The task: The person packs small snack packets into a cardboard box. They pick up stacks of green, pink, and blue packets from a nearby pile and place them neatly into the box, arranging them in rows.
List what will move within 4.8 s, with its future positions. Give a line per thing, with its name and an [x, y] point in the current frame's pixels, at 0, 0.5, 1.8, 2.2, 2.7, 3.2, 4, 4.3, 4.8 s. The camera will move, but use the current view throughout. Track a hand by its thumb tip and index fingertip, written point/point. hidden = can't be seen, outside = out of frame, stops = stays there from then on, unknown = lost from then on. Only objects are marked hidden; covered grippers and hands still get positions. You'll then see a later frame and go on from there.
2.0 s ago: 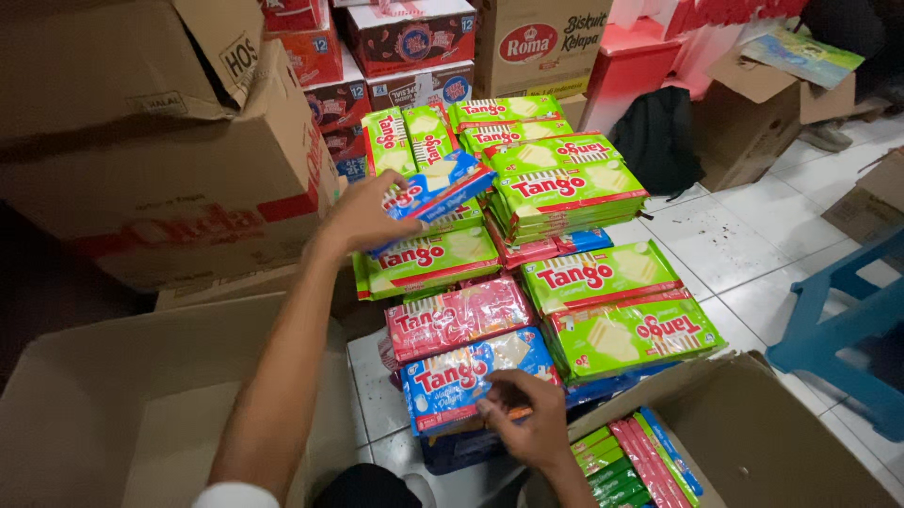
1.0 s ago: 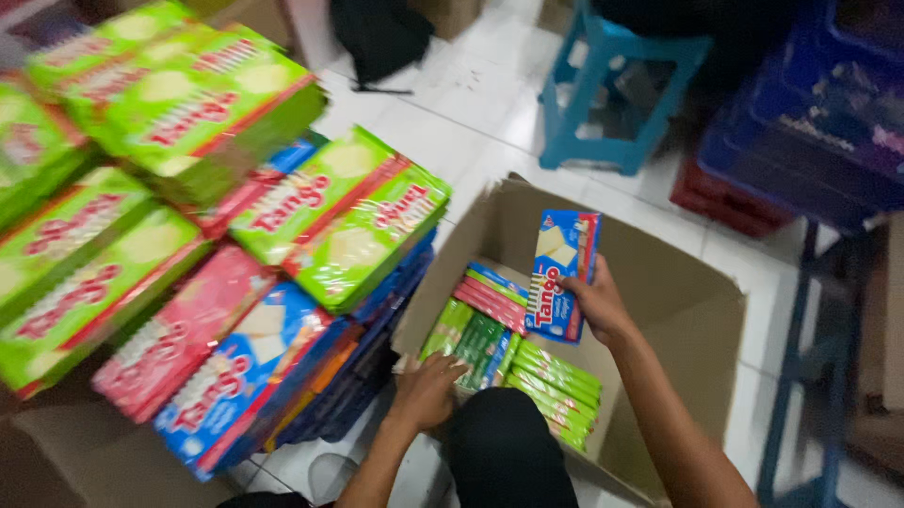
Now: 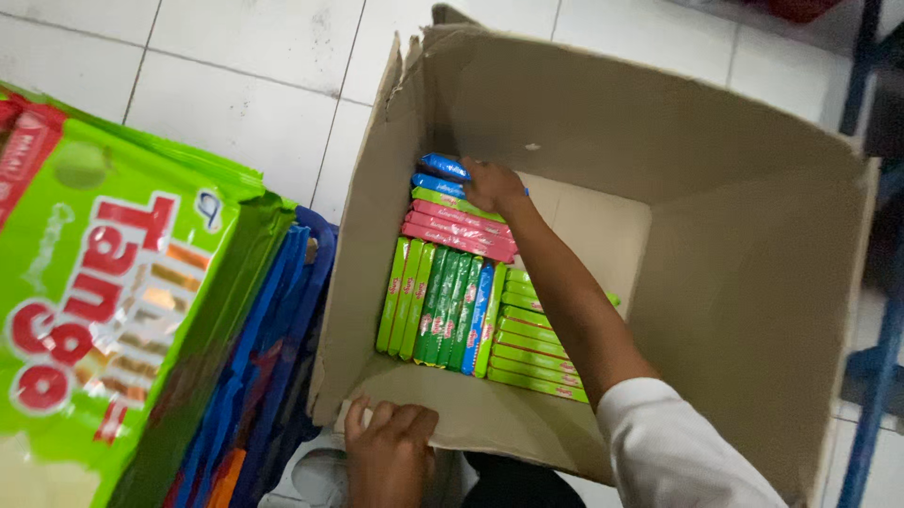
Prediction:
left hand: [426, 448]/[434, 424] [431, 459]/[430, 422] [426, 455]/[429, 419] [422, 450]/[427, 426] [421, 430]/[424, 424] outside outside unknown
right hand: [464, 187]/[461, 164] [431, 191]/[448, 155] [493, 188]/[503, 178] [487, 189]/[519, 170] [476, 196]/[475, 198] unknown

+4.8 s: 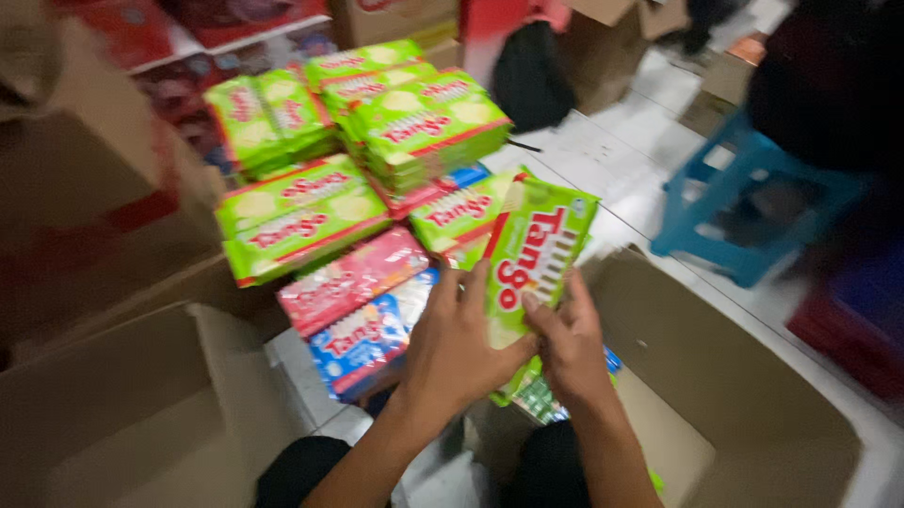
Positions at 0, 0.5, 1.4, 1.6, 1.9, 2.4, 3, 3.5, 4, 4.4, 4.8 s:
green Tango wafer packet: [537, 268] [683, 349] [597, 333] [597, 336] [599, 333] [597, 337] [604, 329] stops
green Tango wafer packet: [307, 230] [307, 230] [307, 230] [307, 230] [307, 230] [307, 230] [307, 230] [307, 230] [307, 230] [332, 223] [326, 232]
left hand: [543, 343]/[489, 261] [521, 419]/[546, 396] [517, 421]/[523, 417] [511, 423]/[520, 419] [513, 422]/[519, 420] [512, 421]/[520, 421] [532, 417]/[532, 412] [536, 408]/[538, 402] [340, 259]/[327, 215] [317, 257]/[328, 222] [280, 258]/[293, 236]
right hand: [533, 297]/[537, 254] [683, 350]/[691, 336] [577, 314]/[588, 318] [574, 316]/[588, 321] [572, 315]/[586, 319] [567, 317]/[585, 316] [562, 355]/[569, 336] [535, 303]/[540, 316] [416, 334]/[422, 334] [412, 330]/[418, 331] [427, 318]/[430, 320]

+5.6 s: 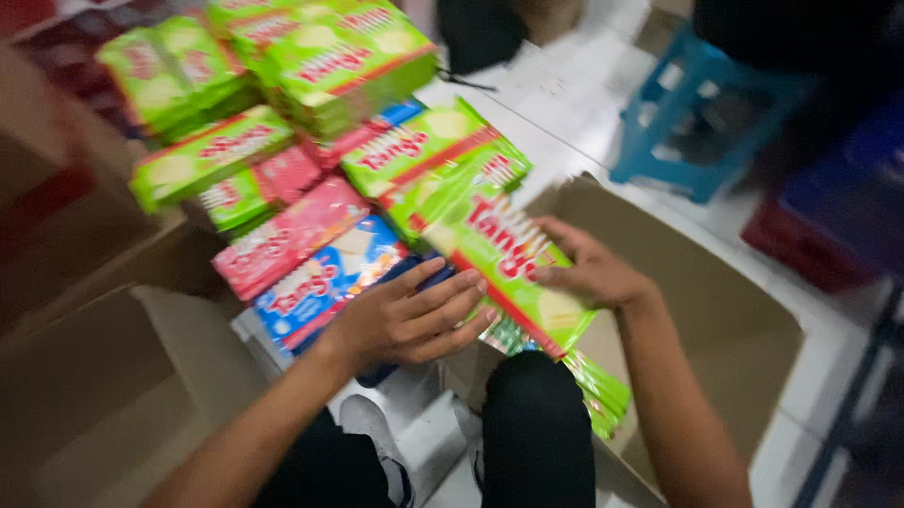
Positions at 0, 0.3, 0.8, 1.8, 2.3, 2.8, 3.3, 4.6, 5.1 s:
green Tango wafer packet: [508, 257] [648, 265] [604, 270] [576, 255] stops
green Tango wafer packet: [212, 155] [212, 155] [212, 155] [212, 155] [212, 155] [212, 155] [212, 155] [212, 155] [264, 149]
left hand: [462, 327]/[486, 316] [489, 363]/[516, 327] [493, 370]/[498, 357] [434, 348]/[441, 371] [436, 341]/[447, 362] [486, 364]/[489, 361] [484, 364]/[489, 361] [367, 280]/[380, 277] [262, 181]/[249, 138]
right hand: [532, 281]/[516, 236] [643, 288]/[656, 252] [611, 281]/[611, 267] [563, 257]/[578, 253] [553, 258]/[575, 249] [539, 251]/[561, 250] [538, 253]/[559, 249] [410, 258]/[417, 258] [363, 289]/[376, 290]

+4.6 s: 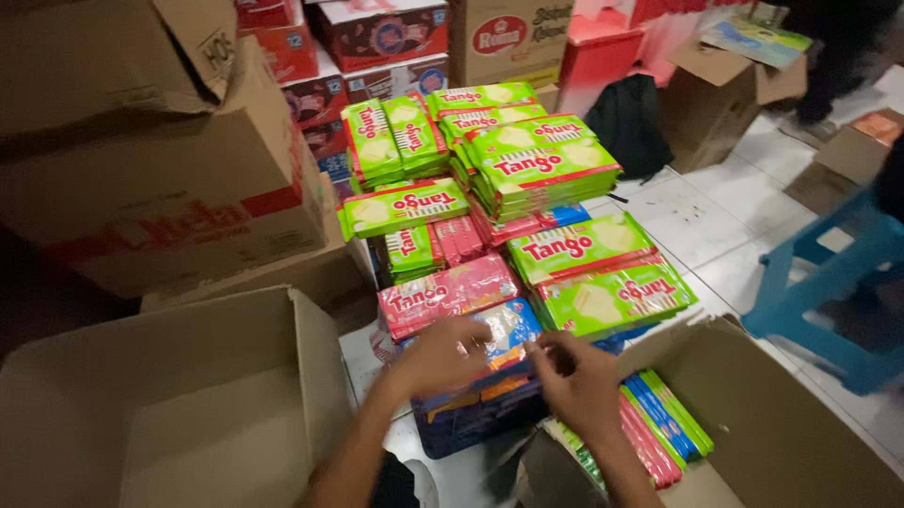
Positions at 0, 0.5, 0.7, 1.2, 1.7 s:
green Tango wafer packet: [404, 206] [414, 202] [413, 204] [564, 304] [816, 433]
left hand: [475, 352]/[487, 354] [405, 231]/[406, 193] [404, 233]/[402, 194] [575, 343]/[530, 259] [628, 458]/[666, 425]
right hand: [528, 347]/[534, 350] [474, 362]/[484, 367] [477, 359]/[486, 364] [582, 388]/[584, 286] [808, 439]/[827, 400]

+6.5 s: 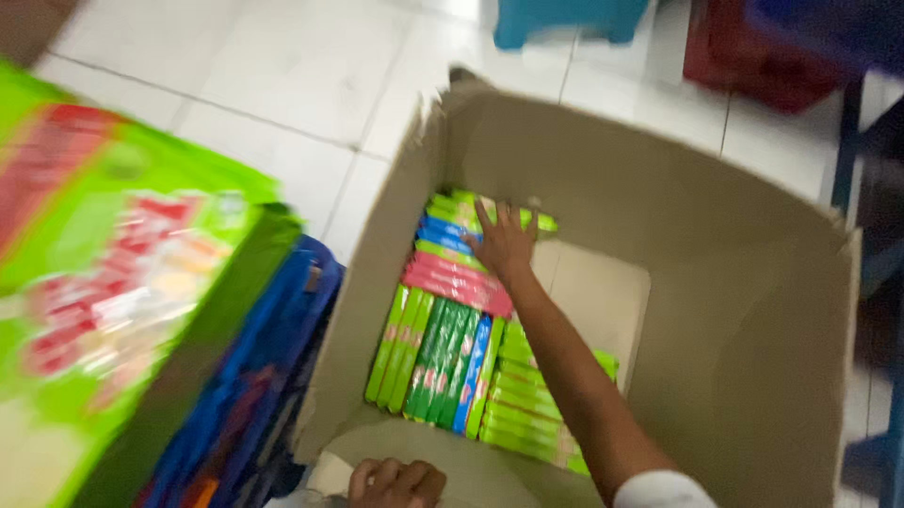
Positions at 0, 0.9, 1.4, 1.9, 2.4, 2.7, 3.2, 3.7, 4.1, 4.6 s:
green Tango wafer packet: [506, 213] [516, 237] stops
stack of green Tango wafer packets: hidden hidden hidden outside hidden hidden hidden [636, 347] [613, 374] [639, 292]
left hand: [424, 488]/[429, 482] outside outside outside outside unknown
right hand: [461, 234]/[479, 201] outside outside outside outside outside outside/[633, 296] [636, 373]/[663, 314] [613, 391]/[636, 350] [623, 319]/[649, 296]

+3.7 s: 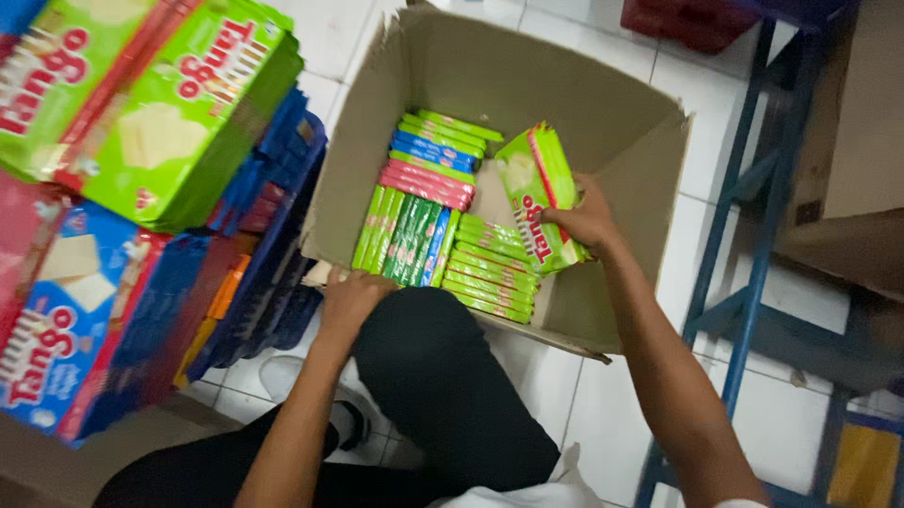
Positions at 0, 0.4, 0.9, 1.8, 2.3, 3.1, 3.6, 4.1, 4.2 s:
stack of green Tango wafer packets: [541, 198] [537, 235] [560, 177] [567, 258] [562, 277] [554, 300] hidden hidden hidden
left hand: [383, 293]/[397, 291] [395, 309]/[398, 312] [390, 325]/[396, 315] [380, 328]/[394, 311] [386, 323]/[391, 311] [388, 317]/[393, 313] [397, 310]/[402, 299] [299, 335]/[319, 318] [136, 302]/[159, 288]
right hand: [542, 218]/[567, 180] [538, 250]/[558, 223] [551, 203]/[572, 185] [548, 268]/[575, 245] [548, 288]/[570, 273] [536, 261]/[557, 239] [311, 139]/[311, 115] [268, 148]/[280, 170] [256, 183]/[280, 200]

